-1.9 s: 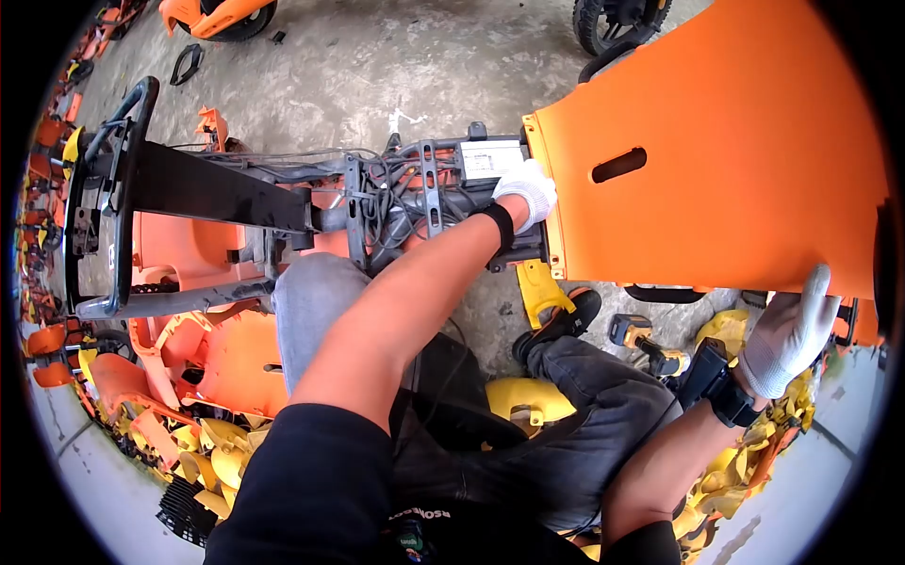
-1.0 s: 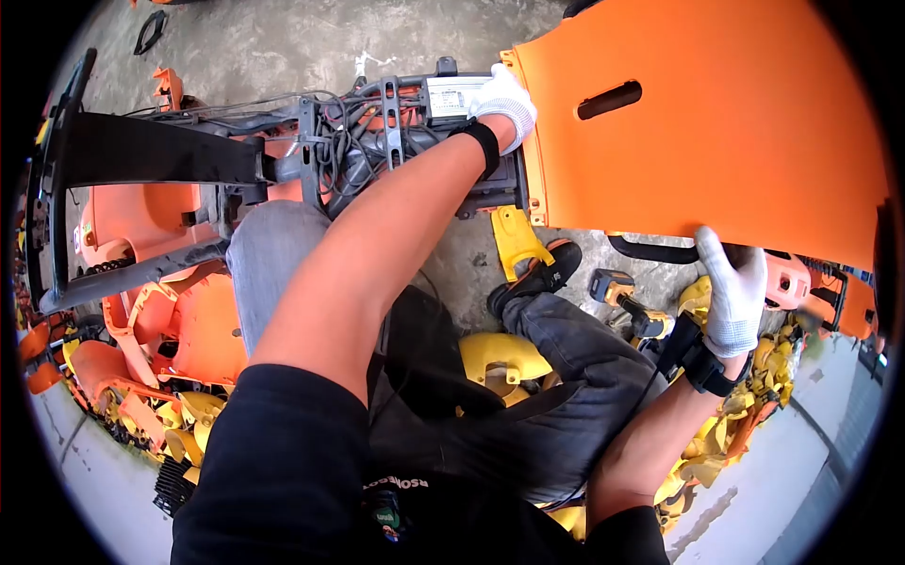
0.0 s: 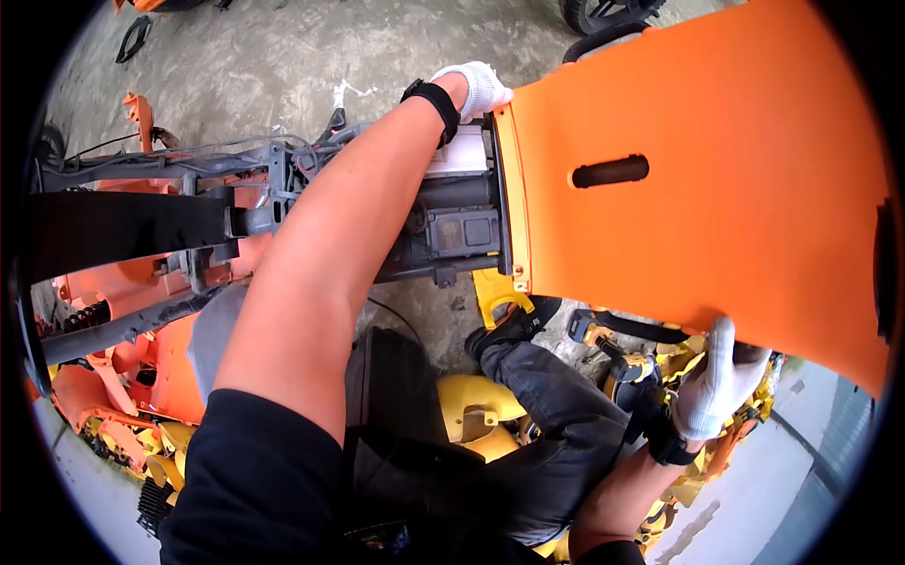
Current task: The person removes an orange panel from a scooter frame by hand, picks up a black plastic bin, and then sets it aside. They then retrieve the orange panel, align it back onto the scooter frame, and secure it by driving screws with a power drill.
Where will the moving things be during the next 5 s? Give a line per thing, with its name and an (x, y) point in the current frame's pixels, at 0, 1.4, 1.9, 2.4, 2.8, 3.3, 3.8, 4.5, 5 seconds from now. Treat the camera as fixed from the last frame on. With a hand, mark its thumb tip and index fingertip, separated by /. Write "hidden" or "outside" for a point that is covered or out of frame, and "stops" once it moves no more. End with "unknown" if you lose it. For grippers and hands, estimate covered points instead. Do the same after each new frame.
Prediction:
left hand: (512, 88)/(485, 103) (499, 100)/(487, 101) (502, 93)/(485, 93) (505, 93)/(486, 95) (501, 87)/(479, 88) (532, 179)/(501, 170) (509, 160)/(502, 161) (526, 158)/(496, 158) (521, 154)/(499, 157)
right hand: (731, 312)/(746, 304) (730, 322)/(740, 309) (716, 330)/(731, 316) (721, 316)/(731, 304) (723, 308)/(734, 298) (727, 306)/(738, 298) (724, 309)/(729, 302) (719, 306)/(734, 290) (706, 313)/(728, 290)

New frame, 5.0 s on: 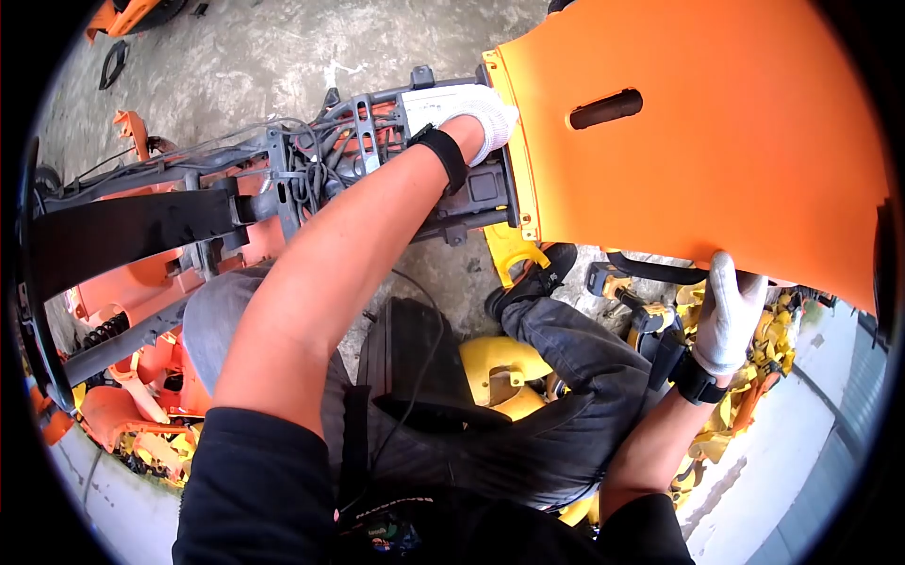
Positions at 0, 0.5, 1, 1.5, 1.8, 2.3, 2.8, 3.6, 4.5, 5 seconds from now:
large orange scooter panel: (693, 120) (700, 115) (699, 108) (702, 109) (704, 106) (705, 107) (705, 138) (671, 140) (678, 112) (692, 111)
yellow and black DeWalt power drill: (629, 299) (629, 299) (629, 299) (629, 299) (629, 299) (629, 299) (629, 299) (636, 305) (647, 313) (704, 406)
left hand: (518, 106)/(497, 113) (520, 108)/(499, 112) (513, 112)/(491, 108) (515, 112)/(497, 113) (514, 108)/(500, 96) (513, 106)/(481, 77) (506, 86)/(501, 67) (485, 44)/(479, 55) (493, 40)/(488, 52) (488, 40)/(486, 44)
right hand: (721, 250)/(741, 226) (720, 251)/(738, 230) (747, 260)/(753, 250) (746, 258)/(750, 246) (746, 253)/(751, 242) (743, 251)/(753, 239) (800, 329)/(807, 310) (620, 301)/(620, 300) (650, 299)/(646, 299) (697, 398)/(706, 380)

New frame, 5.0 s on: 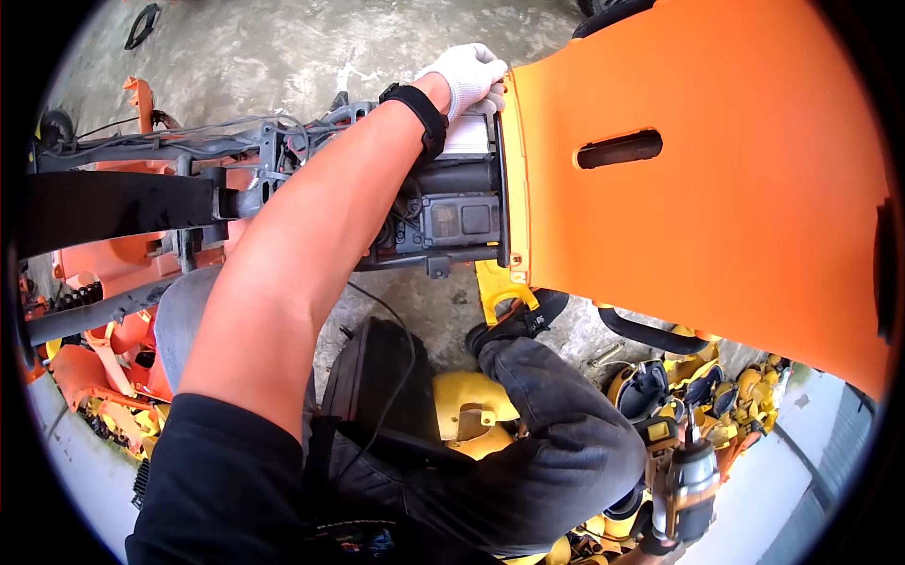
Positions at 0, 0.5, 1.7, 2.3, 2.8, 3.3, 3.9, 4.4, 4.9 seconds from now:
large orange scooter panel: (710, 162) (732, 166) (717, 168) (708, 172) (704, 173) (700, 174) stops
yellow and black DeWalt power drill: (679, 477) outside (671, 330) (688, 330) (692, 327) (693, 326) (682, 329) (659, 325) (655, 329)
left hand: (505, 62)/(503, 66) (503, 79)/(505, 77) (505, 77)/(506, 75) (510, 82)/(512, 79) (508, 79)/(505, 79) (505, 72)/(503, 78) (495, 79)/(494, 86) (502, 73)/(505, 73) (509, 70)/(500, 83)
right hand: (673, 463)/(685, 446) (707, 495)/(739, 460) (618, 352)/(649, 293) (625, 350)/(659, 292) (628, 346)/(664, 296) (632, 344)/(673, 300) (609, 350)/(666, 301) (576, 352)/(629, 302) (578, 349)/(638, 302)

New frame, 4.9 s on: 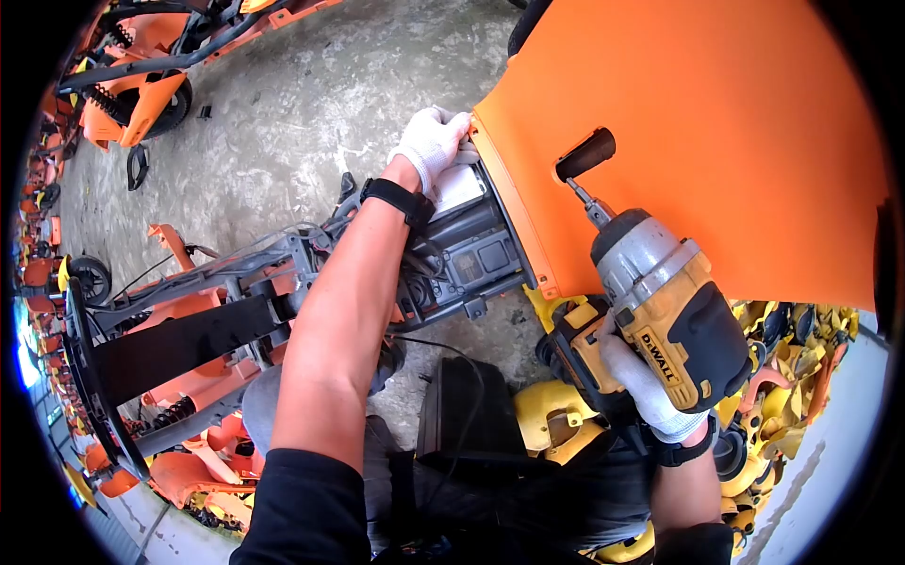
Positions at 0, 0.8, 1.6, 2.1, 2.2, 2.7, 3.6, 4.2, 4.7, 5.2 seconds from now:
right hand: (602, 351)/(643, 293) (601, 357)/(639, 290) (624, 323)/(636, 300) (627, 324)/(639, 300) (620, 335)/(640, 301) (607, 342)/(633, 292) (608, 338)/(636, 298) (603, 346)/(635, 294) (620, 334)/(638, 296) (612, 338)/(641, 292)

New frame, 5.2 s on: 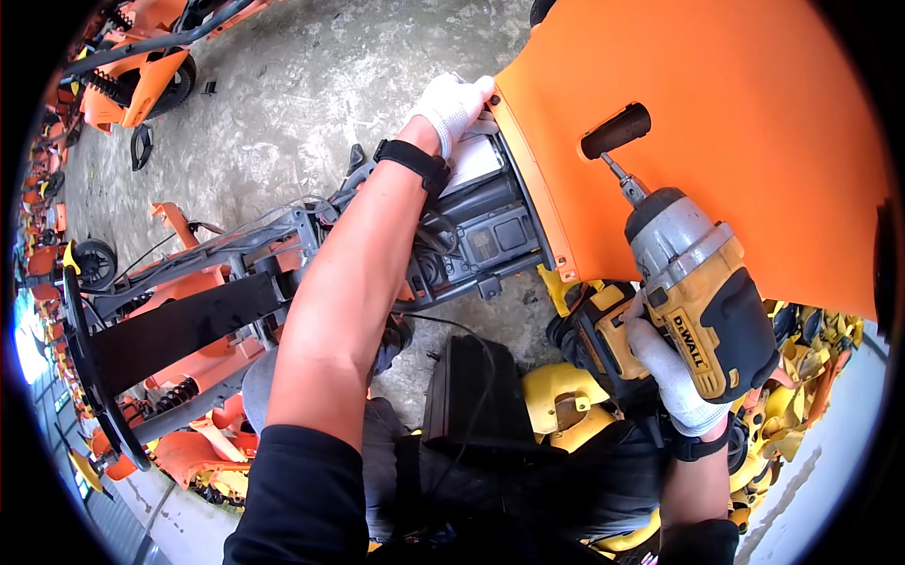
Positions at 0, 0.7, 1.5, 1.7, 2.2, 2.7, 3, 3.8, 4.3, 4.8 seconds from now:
large orange scooter panel: (703, 124) (714, 120) (736, 102) (728, 100) (719, 93) (708, 84) (709, 85) (701, 90) (715, 93) (712, 92)
yellow and black DeWalt power drill: (674, 307) (653, 283) (543, 158) (541, 159) (531, 147) (535, 153) (540, 152) stops
left hand: (497, 81)/(485, 94) (494, 95)/(489, 101) (495, 98)/(491, 103) (487, 99)/(489, 97) (487, 99)/(485, 98) (489, 93)/(485, 97) (493, 96)/(489, 95) (485, 90)/(480, 91) (499, 91)/(491, 94) (491, 85)/(485, 85)
right hand: (636, 330)/(669, 283) (618, 308)/(630, 262) (512, 136)/(525, 143) (509, 136)/(521, 144) (482, 122)/(506, 133) (486, 128)/(514, 140) (491, 125)/(519, 139) stops

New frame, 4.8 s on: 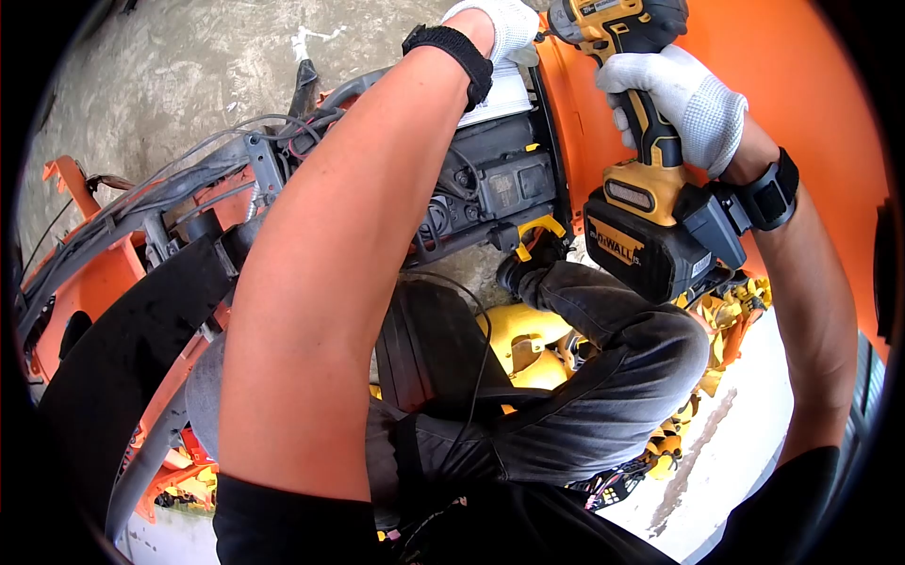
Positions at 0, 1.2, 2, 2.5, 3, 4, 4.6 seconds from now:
yellow and black DeWalt power drill: (648, 120) (646, 116) (642, 107) (637, 96) stops
right hand: (607, 79)/(611, 95) (611, 75)/(613, 93) (611, 72)/(610, 85) (606, 70)/(604, 72) (604, 66)/(604, 73) (606, 56)/(611, 72) (602, 57)/(608, 72)

